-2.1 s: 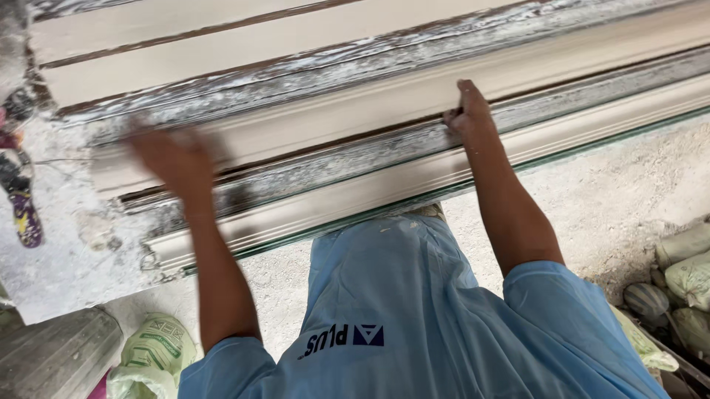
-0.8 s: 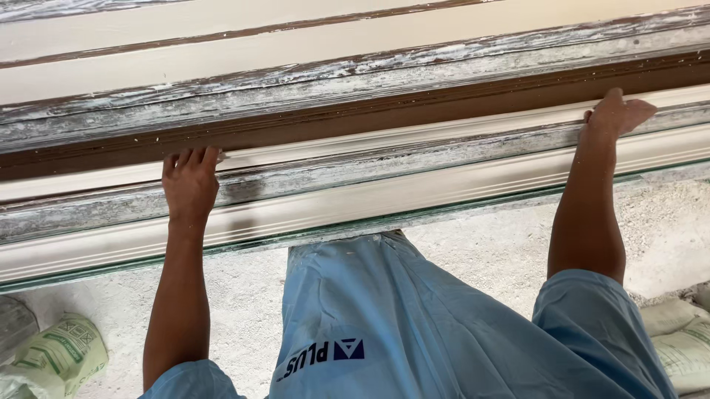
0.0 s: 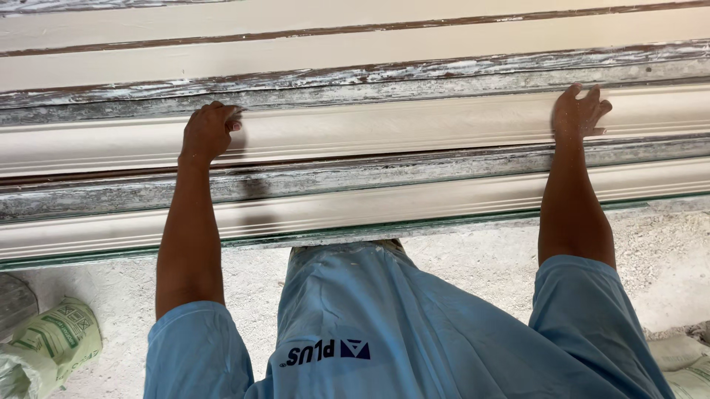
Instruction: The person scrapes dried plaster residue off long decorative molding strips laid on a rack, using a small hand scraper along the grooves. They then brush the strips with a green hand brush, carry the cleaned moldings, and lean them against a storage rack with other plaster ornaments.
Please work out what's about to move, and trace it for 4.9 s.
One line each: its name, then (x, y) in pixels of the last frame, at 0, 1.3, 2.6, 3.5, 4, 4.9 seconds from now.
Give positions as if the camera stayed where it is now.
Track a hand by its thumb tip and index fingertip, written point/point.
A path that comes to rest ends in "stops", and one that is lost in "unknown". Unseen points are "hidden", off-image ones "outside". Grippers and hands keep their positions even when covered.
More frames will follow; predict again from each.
long white plaster molding strip: (383, 127) (374, 125) (374, 125) (374, 125) (400, 122) (354, 301)
long white plaster molding strip: (383, 206) (383, 206) (378, 141) (382, 152) (393, 141) (370, 238)
left hand: (242, 117)/(243, 105) (183, 153)/(157, 151) (165, 149)/(110, 168) (146, 151)/(131, 181) (170, 136)/(175, 145) (129, 287)/(131, 291)
right hand: (580, 81)/(603, 83) (575, 159)/(616, 160) (609, 105)/(662, 110) (628, 100)/(690, 103) (650, 95)/(644, 107) (623, 260)/(622, 269)

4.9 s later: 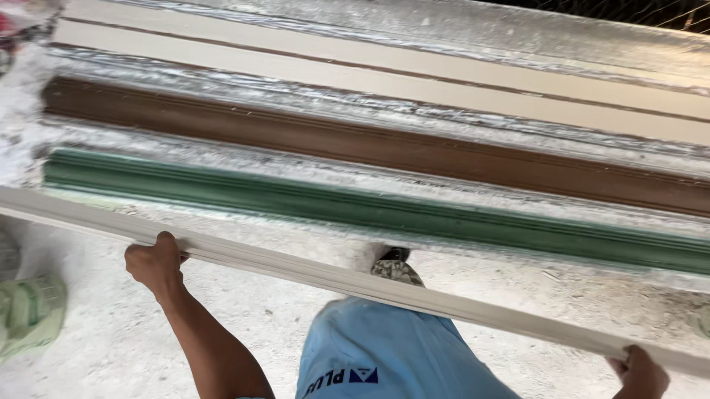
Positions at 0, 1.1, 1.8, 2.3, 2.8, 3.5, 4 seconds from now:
long white plaster molding strip: (372, 290) (491, 118) outside outside outside outside outside
long white plaster molding strip: (372, 285) (500, 84) (699, 317) outside outside outside outside
right hand: (625, 335)/(625, 346) (416, 301)/(404, 290) (616, 381)/(604, 335) outside outside unknown

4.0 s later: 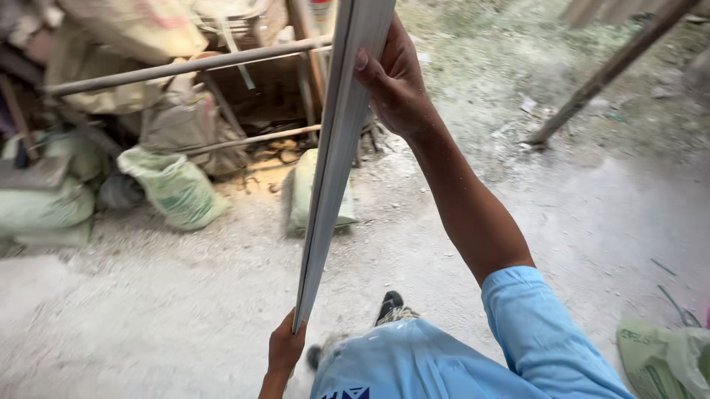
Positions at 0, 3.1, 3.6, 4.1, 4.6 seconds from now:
long white plaster molding strip: (335, 100) outside outside outside outside
long white plaster molding strip: (351, 100) outside outside outside outside
left hand: (302, 320)/(298, 306) outside outside outside outside
right hand: (357, 59)/(353, 4) outside outside outside outside

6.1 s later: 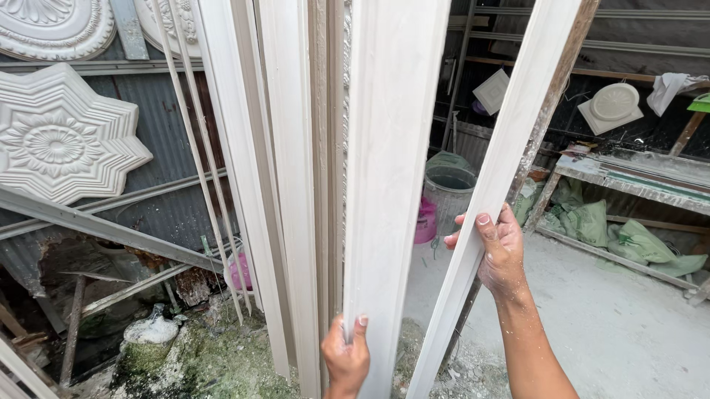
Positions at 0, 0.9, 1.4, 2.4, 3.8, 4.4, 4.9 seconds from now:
long white plaster molding strip: (388, 166) (345, 153) (359, 171) (287, 258) stops
long white plaster molding strip: (505, 166) (505, 146) (513, 161) (166, 195) outside outside outside
left hand: (362, 317)/(361, 325) (326, 88)/(323, 116) (350, 132)/(347, 155) (217, 373)/(164, 367) outside outside outside
right hand: (483, 214)/(479, 205) (479, 214)/(473, 206) (481, 226)/(475, 212) (81, 200)/(88, 179) outside outside outside

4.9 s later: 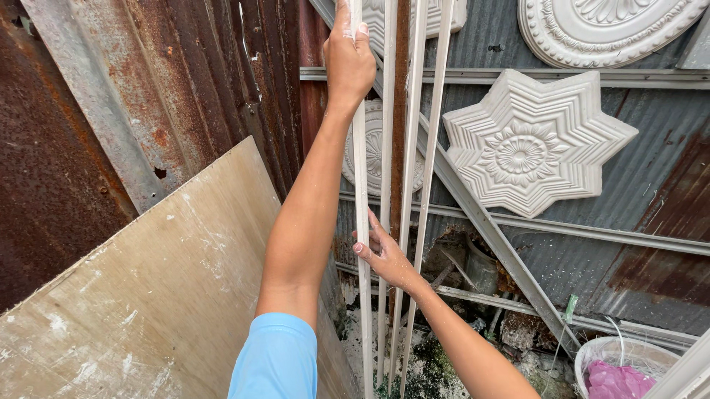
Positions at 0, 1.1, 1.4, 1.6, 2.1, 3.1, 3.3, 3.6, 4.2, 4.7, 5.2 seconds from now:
long white plaster molding strip: (359, 155) (371, 188) (368, 191) outside stops
left hand: (361, 22)/outside (373, 140)/(366, 131) (373, 159)/(367, 152) (363, 190)/(345, 174) outside outside outside outside outside outside outside
right hand: (355, 246)/(369, 207) (392, 321)/(395, 303) outside outside outside outside outside outside outside outside outside

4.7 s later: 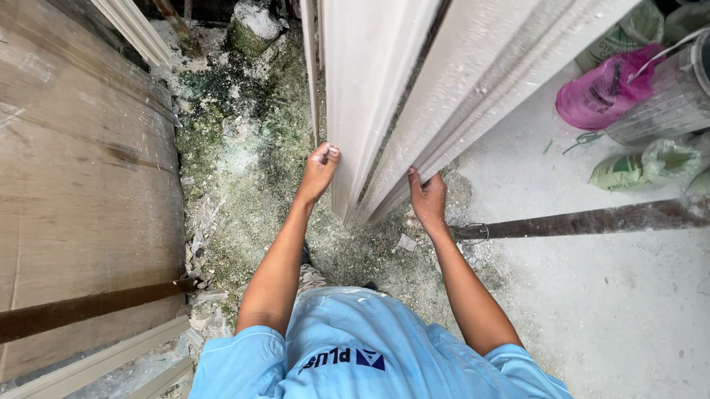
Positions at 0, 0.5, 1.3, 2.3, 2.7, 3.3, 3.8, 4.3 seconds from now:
long white plaster molding strip: (372, 72) (449, 68) (536, 97) (560, 92) (557, 97) (538, 128) (531, 132) (501, 170)
bunch of white plaster moldings: (494, 72) (541, 73) hidden (583, 159) (569, 163) (554, 186) hidden hidden
wide white plaster molding strip: hidden (328, 29) (328, 29) outside outside (440, 3) outside outside
left hand: (340, 141)/(341, 154) (372, 157)/(372, 135) (342, 117)/(327, 96) (393, 102)/(385, 62) (394, 132)/(393, 101) (396, 152)/(395, 128) (379, 148)/(386, 132) (338, 62)/(327, 39)
right hand: (410, 165)/(415, 163) (401, 173)/(402, 173) (398, 126)/(368, 152) (401, 128)/(373, 141) (429, 119)/(411, 133) (426, 107)/(429, 93) (437, 93)/(438, 80) (442, 95)/(442, 82)

